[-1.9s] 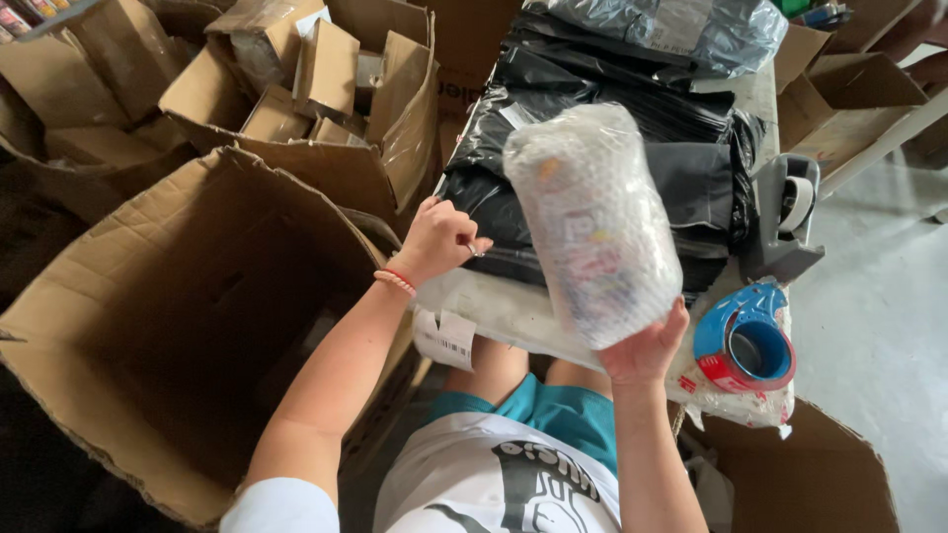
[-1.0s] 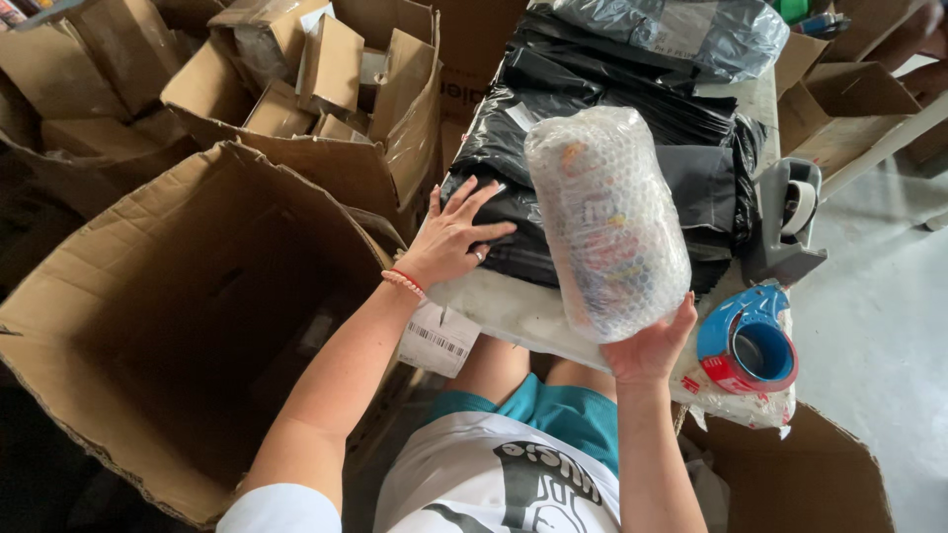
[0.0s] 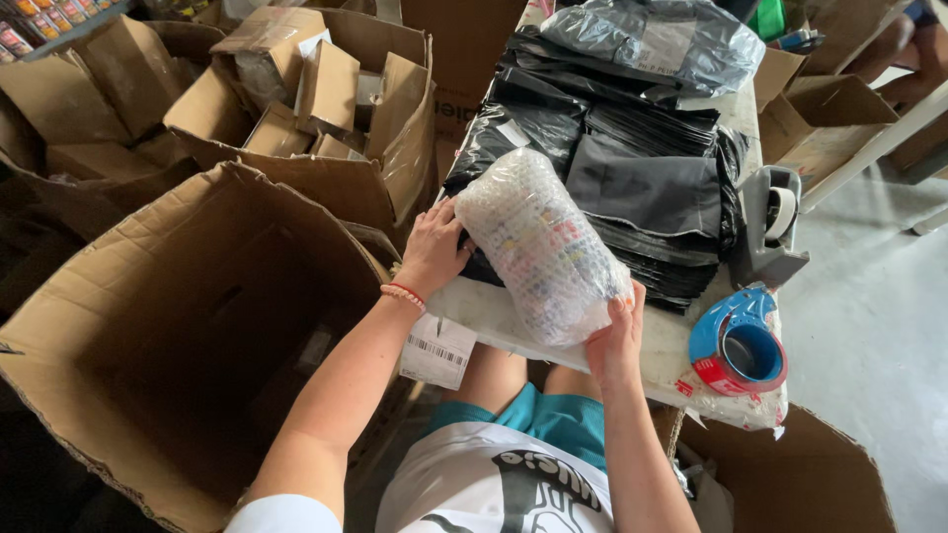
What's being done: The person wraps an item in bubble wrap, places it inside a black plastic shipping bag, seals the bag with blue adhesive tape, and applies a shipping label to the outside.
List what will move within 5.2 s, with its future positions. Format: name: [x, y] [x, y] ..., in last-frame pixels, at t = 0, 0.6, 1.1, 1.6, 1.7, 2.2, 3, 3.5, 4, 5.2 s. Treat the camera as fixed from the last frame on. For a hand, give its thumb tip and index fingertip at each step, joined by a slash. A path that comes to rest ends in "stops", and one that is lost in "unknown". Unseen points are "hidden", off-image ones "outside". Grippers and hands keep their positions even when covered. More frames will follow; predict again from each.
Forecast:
bubble-wrapped item: [542, 247] [587, 256] [584, 287] [583, 268] [583, 269] [642, 281] [681, 294] [661, 313] [651, 332] hidden
black plastic shipping bag: [511, 148] [510, 158] [528, 158] [516, 152] [517, 151] [582, 185] [696, 190] [691, 187] [661, 228] [641, 283]
left hand: [471, 243]/[469, 212] [472, 217]/[468, 220] [484, 230]/[481, 188] [485, 255]/[496, 204] [487, 249]/[497, 192] [545, 280]/[570, 239] [574, 347]/[595, 285] [558, 298]/[563, 255] [560, 329]/[560, 305] [549, 364]/[558, 345]
right hand: [614, 301]/[617, 277] [628, 310]/[674, 281] [685, 314]/[659, 295] [621, 327]/[682, 280] [603, 349]/[674, 292] [637, 336]/[725, 302] [724, 332]/[696, 297] [651, 350]/[731, 335] [674, 319]/[670, 283] [649, 281]/[640, 258]

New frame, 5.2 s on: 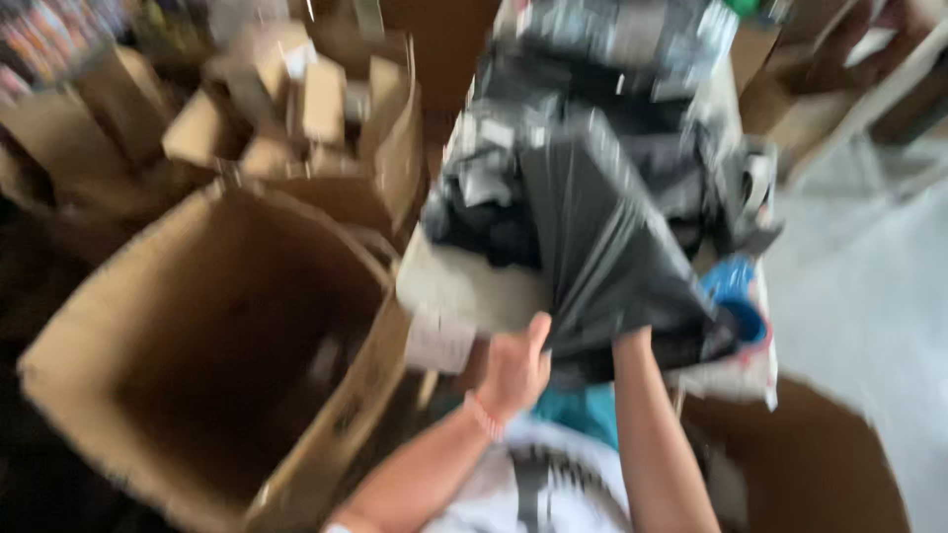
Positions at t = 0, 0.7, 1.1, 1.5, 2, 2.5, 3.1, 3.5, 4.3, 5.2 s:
black plastic shipping bag: [610, 252] [579, 255] [605, 253] [611, 251] [603, 236] [598, 230] [616, 231] [610, 225] [587, 259] [576, 245]
left hand: [544, 349]/[550, 330] [518, 345]/[511, 340] [521, 378]/[502, 359] [529, 307]/[559, 280] [567, 309]/[614, 299] [568, 313]/[607, 303] [585, 329]/[634, 315] [588, 309]/[602, 293] [549, 330]/[559, 304] [517, 276]/[520, 290]
right hand: [635, 266]/[626, 246] [584, 335]/[600, 333] [528, 398]/[506, 350] [538, 392]/[536, 383] [674, 287]/[679, 288] [587, 381]/[584, 329] [627, 343]/[636, 336] unknown

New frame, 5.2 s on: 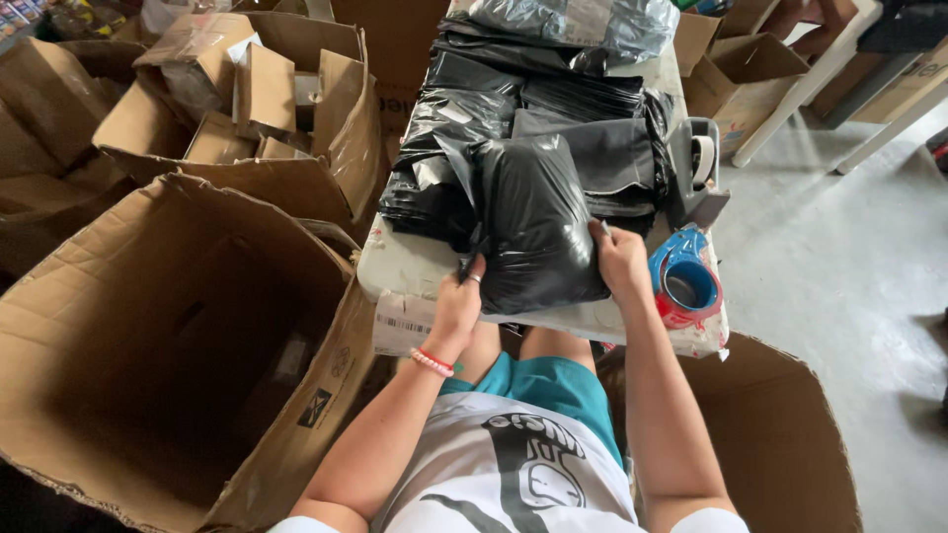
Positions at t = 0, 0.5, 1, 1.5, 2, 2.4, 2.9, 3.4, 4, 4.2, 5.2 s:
black plastic shipping bag: [536, 225] [548, 223] [569, 226] [573, 227] [548, 263] [529, 240] [571, 253] [557, 273] [557, 273] [557, 273] [523, 254]
blue tape dispenser with red tape: [686, 280] [686, 280] [671, 275] [743, 263] [581, 184] [640, 256] [726, 197] [774, 205] [761, 267] [751, 281] [614, 292]
left hand: [478, 260]/[483, 273] [512, 183]/[496, 187] [523, 225]/[531, 219] [579, 296]/[537, 234] [569, 320]/[544, 266] [561, 310]/[542, 266] [583, 296]/[564, 271] [647, 341]/[651, 323] [633, 206]/[647, 213] [634, 183]/[643, 201] [459, 223]/[453, 212]
right hand: [596, 225]/[595, 244] [536, 295]/[551, 278] [635, 308]/[667, 261] [830, 254]/[814, 227] [620, 147]/[619, 117] [647, 240]/[651, 195] [827, 194]/[803, 190] [896, 223]/[849, 234] [888, 288]/[859, 247] [860, 349]/[862, 265] [635, 313]/[653, 272]

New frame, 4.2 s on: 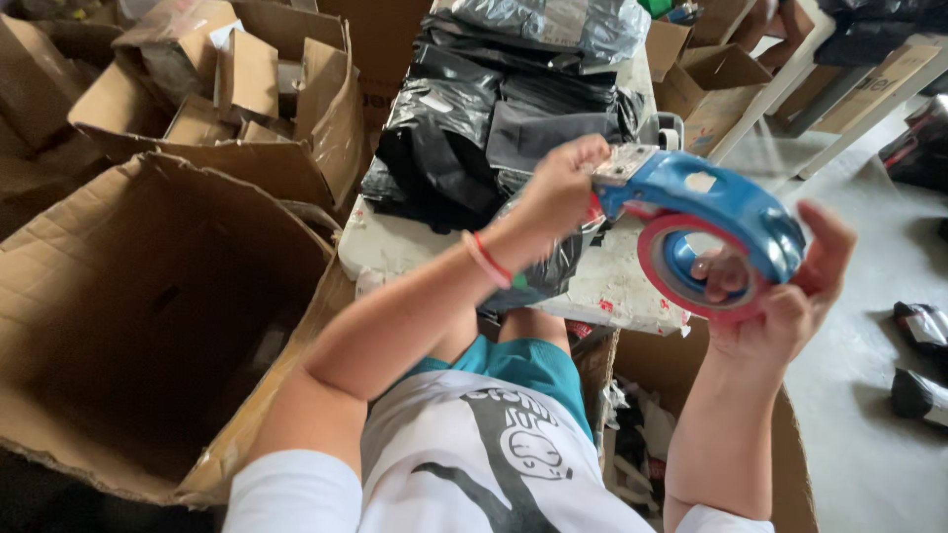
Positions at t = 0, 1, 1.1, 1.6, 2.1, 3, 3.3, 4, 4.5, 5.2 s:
black plastic shipping bag: [541, 259] [500, 223] [505, 211] [494, 204] [529, 227] [547, 214] [547, 215] [521, 219] stops
blue tape dispenser with red tape: [707, 237] [587, 259] [574, 247] [601, 288] [583, 215] [595, 321] [673, 257] [645, 243] [644, 263] [644, 263]
white barcode shipping label: [373, 281] [373, 281] [373, 281] [373, 281] [373, 281] [373, 281] [373, 281] [396, 302] [445, 295] [489, 293]
left hand: [605, 155]/[614, 172] [442, 197]/[437, 187] [471, 230]/[455, 204] [455, 209]/[442, 193] [481, 231]/[469, 217] [502, 223]/[488, 186] [537, 224]/[510, 200] [388, 281]/[331, 257] [429, 276]/[405, 232] [509, 336]/[492, 296]
right hand: [797, 290]/[800, 217] [606, 279]/[623, 241] [593, 265]/[611, 228] [618, 311]/[626, 274] [608, 214]/[630, 182] [580, 332]/[583, 302] [628, 278]/[660, 238] [605, 256]/[620, 240] [542, 286]/[543, 270] [527, 320]/[540, 276]

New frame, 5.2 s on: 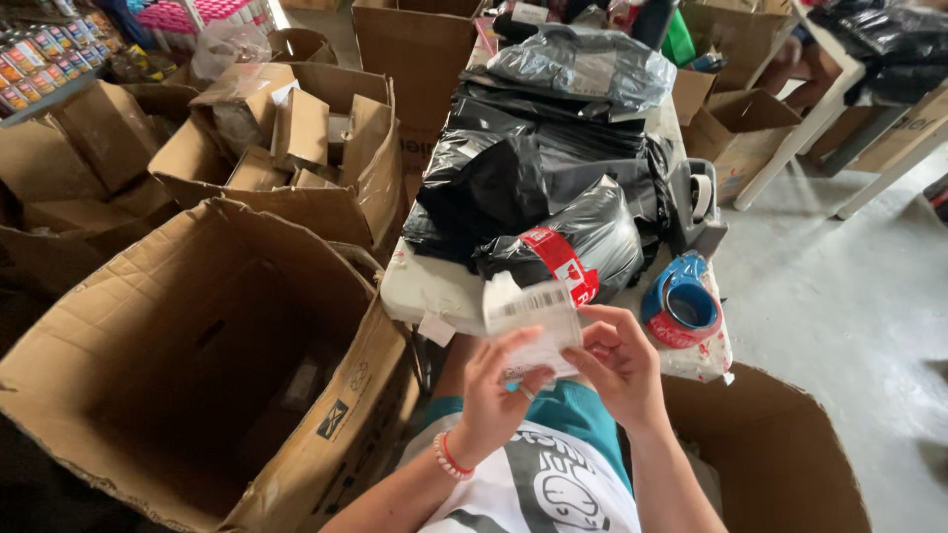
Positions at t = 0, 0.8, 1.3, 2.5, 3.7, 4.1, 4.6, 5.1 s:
white barcode shipping label: [533, 326] [601, 335] [600, 331] [586, 354] [574, 259] [588, 254] [593, 253] [599, 271]
white label backing sheet: hidden hidden hidden hidden [614, 275] [624, 270] [731, 306] hidden
left hand: [552, 368]/[535, 328] [555, 353]/[513, 286] [582, 359]/[586, 348] [551, 332]/[552, 332] [532, 284]/[520, 240] [570, 271]/[547, 243] [574, 246]/[567, 204] [606, 274]/[573, 201]
right hand: [568, 353]/[581, 310] [603, 364]/[615, 354] [603, 359]/[606, 346] [603, 357]/[602, 333] [629, 304]/[620, 302] [647, 293]/[639, 291] [776, 339]/[782, 341] [738, 456]/[743, 462]

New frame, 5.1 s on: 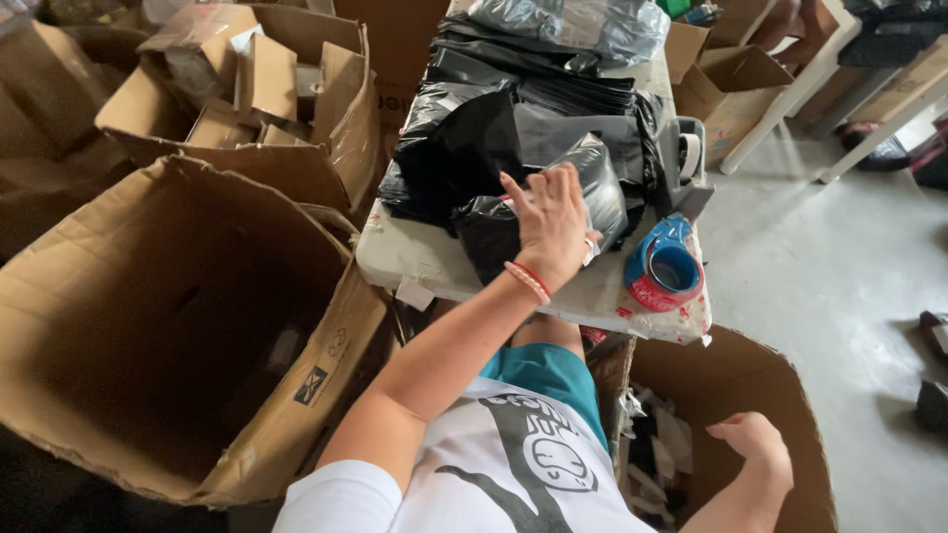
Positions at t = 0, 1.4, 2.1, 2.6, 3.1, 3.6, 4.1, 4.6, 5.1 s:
white barcode shipping label: [588, 237] [560, 222] [560, 222] [560, 222] [560, 222] [560, 222] [560, 222] [560, 222] [559, 199]
small white sticker: [415, 293] [442, 287] [531, 302] [553, 306] [571, 302] [520, 296] [574, 296] [598, 317] [579, 256]
left hand: [595, 241]/[562, 162] [448, 295]/[426, 303] [531, 332]/[521, 326] [540, 325]/[537, 315] [537, 324]/[534, 318] [486, 280]/[491, 279] [540, 297]/[542, 296] [573, 334]/[588, 323] [538, 225]/[541, 198]
right hand: [718, 419]/[721, 425] [522, 345]/[523, 338] [550, 332]/[555, 322] [562, 325]/[568, 306] [560, 329]/[570, 314] [610, 316]/[610, 311] [701, 381]/[710, 365] [608, 319]/[605, 314] [592, 258]/[590, 263]

